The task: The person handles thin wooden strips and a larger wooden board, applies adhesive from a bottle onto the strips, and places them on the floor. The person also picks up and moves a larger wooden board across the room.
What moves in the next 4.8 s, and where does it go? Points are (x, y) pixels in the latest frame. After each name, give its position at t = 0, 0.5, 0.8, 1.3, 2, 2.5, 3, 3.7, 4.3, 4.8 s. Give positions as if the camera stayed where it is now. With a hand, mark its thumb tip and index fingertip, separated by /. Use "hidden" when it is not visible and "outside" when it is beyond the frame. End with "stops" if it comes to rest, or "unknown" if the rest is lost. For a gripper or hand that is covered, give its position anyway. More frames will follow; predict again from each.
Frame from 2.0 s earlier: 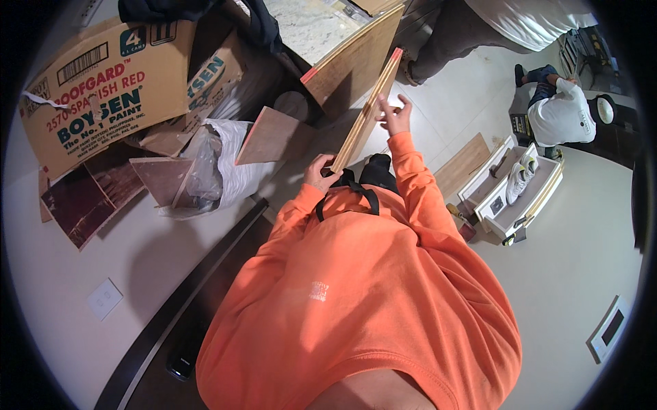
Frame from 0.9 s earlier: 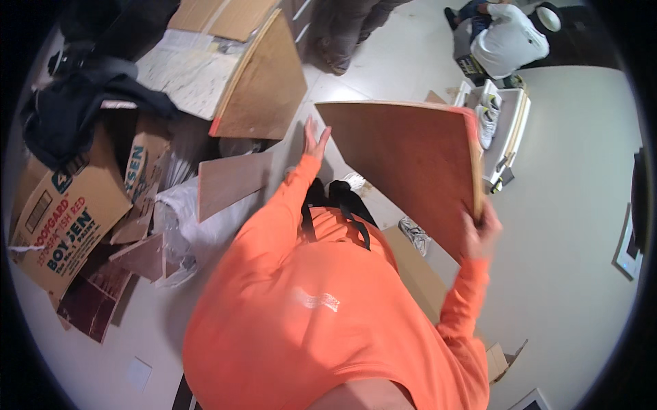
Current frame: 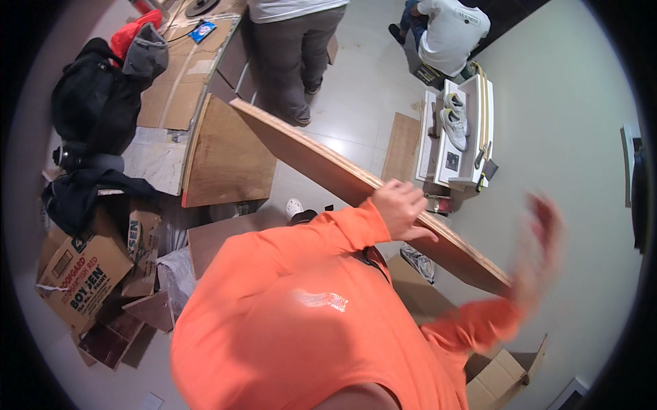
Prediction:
reddish-brown plywood board: (354, 190) (320, 150) (318, 150) (379, 180) (430, 172) (457, 160) (456, 151) (455, 152) (460, 160) (464, 156)
left hand: (430, 234)/(414, 209) (372, 253)/(378, 248) (361, 237)/(369, 173) (328, 56)/(318, 33) (436, 65)/(436, 78) (490, 83)/(486, 95) (494, 91)/(490, 100) (487, 99)/(483, 108) (494, 108)/(489, 115) (502, 110)/(495, 114)
right hand: (523, 237)/(545, 205) (333, 162)/(343, 143) (358, 227)/(380, 213) (403, 250)/(423, 251) (460, 226)/(473, 229) (463, 199)/(464, 202) (466, 181)/(465, 188) (463, 178)/(459, 184) (470, 186)/(467, 194) (472, 187)/(471, 194)

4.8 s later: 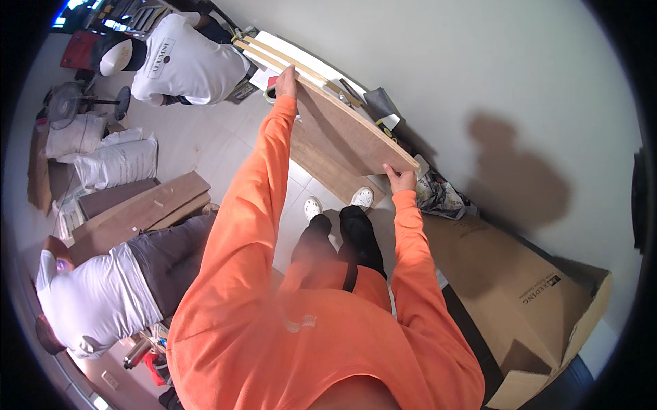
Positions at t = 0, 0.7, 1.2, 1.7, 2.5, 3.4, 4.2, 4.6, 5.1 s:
reddish-brown plywood board: (344, 133) (358, 122) (357, 117) stops
orange-brown plywood board: (252, 343) (252, 343) (252, 343) (252, 343) (263, 346) (207, 365) (281, 355) (363, 328) (290, 337)
left hand: (290, 63)/(295, 69) (314, 44)/(313, 55) (298, 94)/(294, 95) (309, 344)/(311, 345) (291, 363)/(293, 365) outside outside (278, 348)/(277, 339) (311, 330)/(314, 325)
right hand: (385, 166)/(393, 165) (397, 151)/(405, 146) (411, 160)/(422, 151) (390, 202)/(387, 199) (257, 333)/(251, 329) (327, 254)/(330, 253) (466, 213)/(452, 190) (575, 294)/(567, 260) outside

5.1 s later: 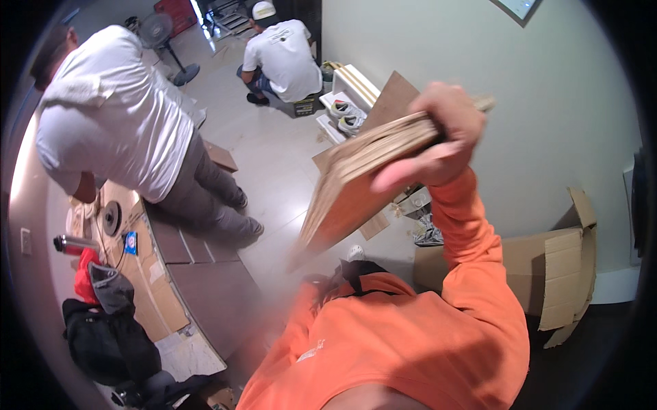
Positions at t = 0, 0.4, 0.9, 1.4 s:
orange-brown plywood board: (349, 195) (331, 178) (359, 131) (359, 130)
left hand: (322, 277)/(325, 276) (338, 225)/(312, 200) (367, 156)/(359, 133) (383, 173)/(373, 154)
right hand: (388, 179)/(433, 124) (310, 169)/(326, 154) (360, 86)/(361, 106) (376, 129)/(372, 123)

